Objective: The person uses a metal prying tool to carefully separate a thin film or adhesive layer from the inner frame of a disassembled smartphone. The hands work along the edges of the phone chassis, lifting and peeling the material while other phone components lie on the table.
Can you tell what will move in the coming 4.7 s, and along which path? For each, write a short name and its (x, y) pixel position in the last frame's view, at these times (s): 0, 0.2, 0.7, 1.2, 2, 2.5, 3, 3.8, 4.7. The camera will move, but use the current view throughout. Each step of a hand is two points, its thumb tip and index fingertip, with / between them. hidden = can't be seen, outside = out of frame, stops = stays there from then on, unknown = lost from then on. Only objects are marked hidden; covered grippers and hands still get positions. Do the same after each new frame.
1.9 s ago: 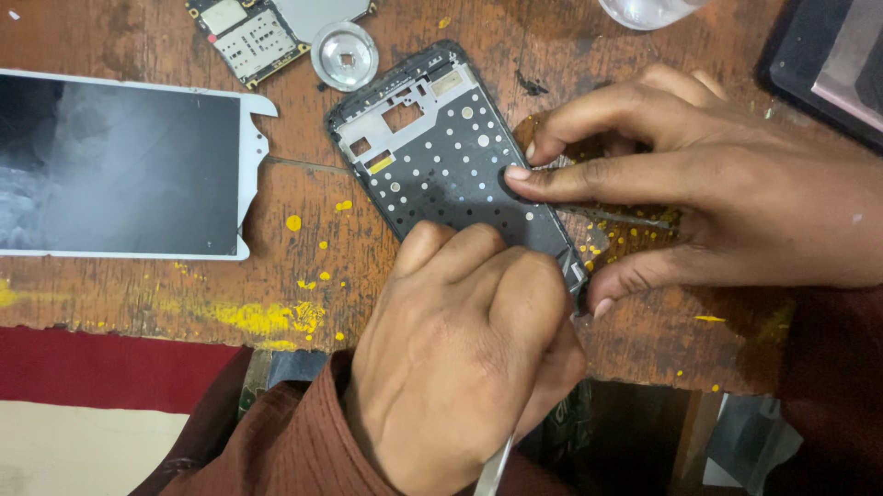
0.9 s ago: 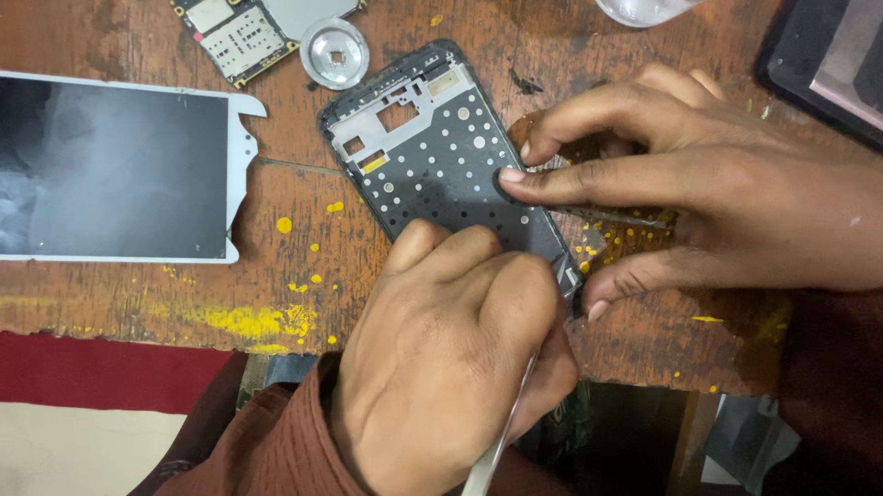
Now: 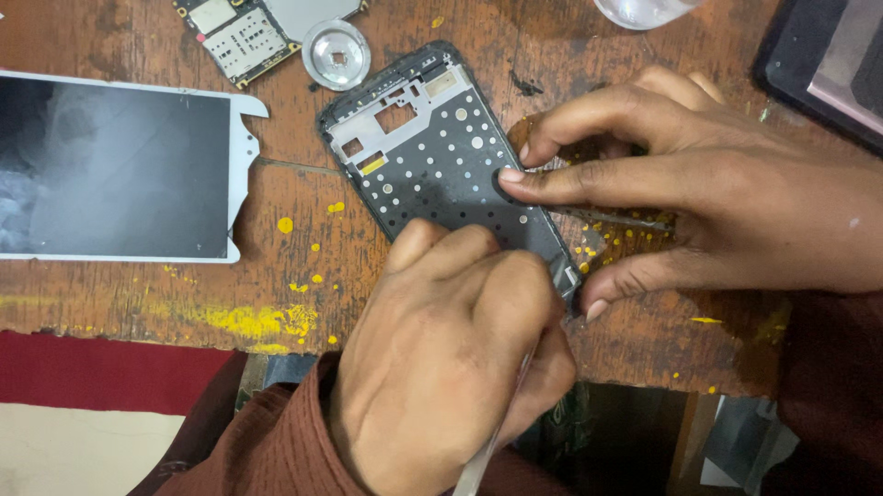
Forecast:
metal tweezers: (519, 387) (519, 384) (514, 390) (518, 387) (520, 383) (503, 436) (523, 387) (520, 392) (523, 385)
left hand: (548, 356)/(525, 331) (547, 361)/(525, 328) (544, 370)/(524, 342) (549, 362)/(533, 334) (545, 364)/(527, 336) (547, 342)/(530, 330) (553, 343)/(536, 321) (546, 353)/(530, 329) (547, 356)/(540, 319)

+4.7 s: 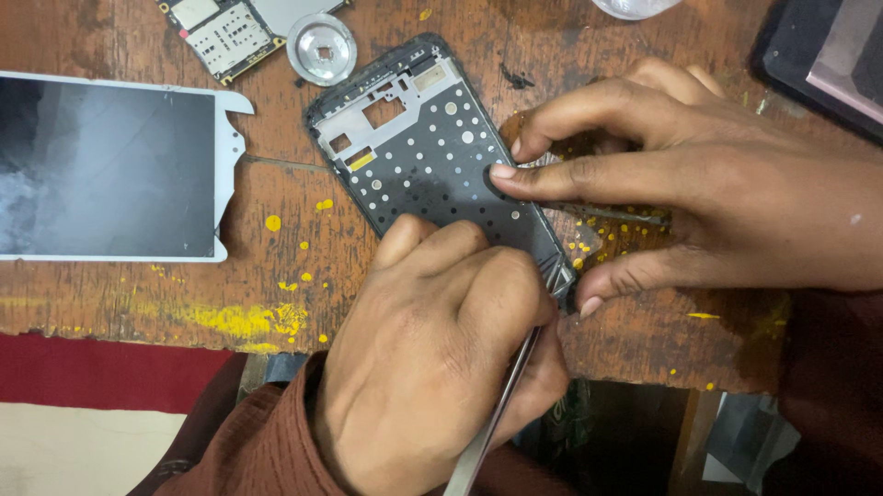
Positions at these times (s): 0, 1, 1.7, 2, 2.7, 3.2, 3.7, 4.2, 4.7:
black perforated phone chassis: (440, 194) (441, 193) (442, 195) (431, 198) (465, 177) (476, 173) (471, 192) (459, 200) (457, 195)
metal tweezers: (509, 383) (487, 448) (470, 459) (479, 408) (492, 410) (544, 392) (597, 304) (586, 294) (577, 293)
left hand: (535, 353)/(526, 316) (546, 343)/(519, 328) (542, 368)/(525, 334) (522, 356)/(518, 342) (545, 357)/(522, 334) (566, 342)/(565, 328) (595, 346)/(555, 370) (590, 326)/(542, 373) (572, 324)/(534, 362)
right hand: (602, 317)/(497, 199) (600, 310)/(498, 196) (603, 315)/(498, 202) (612, 327)/(551, 249) (629, 195)/(644, 155) (633, 207)/(633, 169) (616, 216)/(630, 180) (600, 216)/(616, 183) (595, 223)/(622, 189)

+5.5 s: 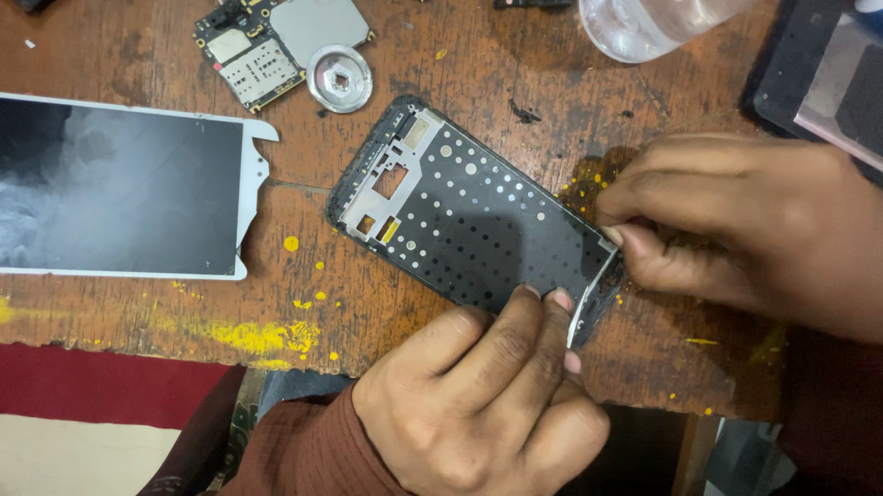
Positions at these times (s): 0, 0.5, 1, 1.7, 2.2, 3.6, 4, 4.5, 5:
black perforated phone chassis: (475, 220) (473, 221) (475, 223) (479, 224) (479, 220) (481, 232) (458, 252) stops
metal tweezers: (575, 322) (573, 323) (574, 328) (578, 326) (578, 324) (576, 331) (549, 394) (551, 395) (571, 309)
left hand: (562, 338)/(523, 391) (561, 340)/(520, 390) (555, 347)/(523, 388) (565, 338)/(530, 390) (566, 335)/(531, 386) (557, 352)/(528, 393) (569, 363)/(545, 356) (569, 369)/(540, 354) (578, 386)/(550, 357)
right hand: (609, 256)/(611, 224) (621, 240)/(610, 218) (674, 289)/(660, 285) (654, 263)/(651, 198) (600, 253)/(632, 234) (661, 249)/(632, 205) (640, 329)/(558, 255) (632, 331)/(559, 263) (632, 332)/(559, 268)

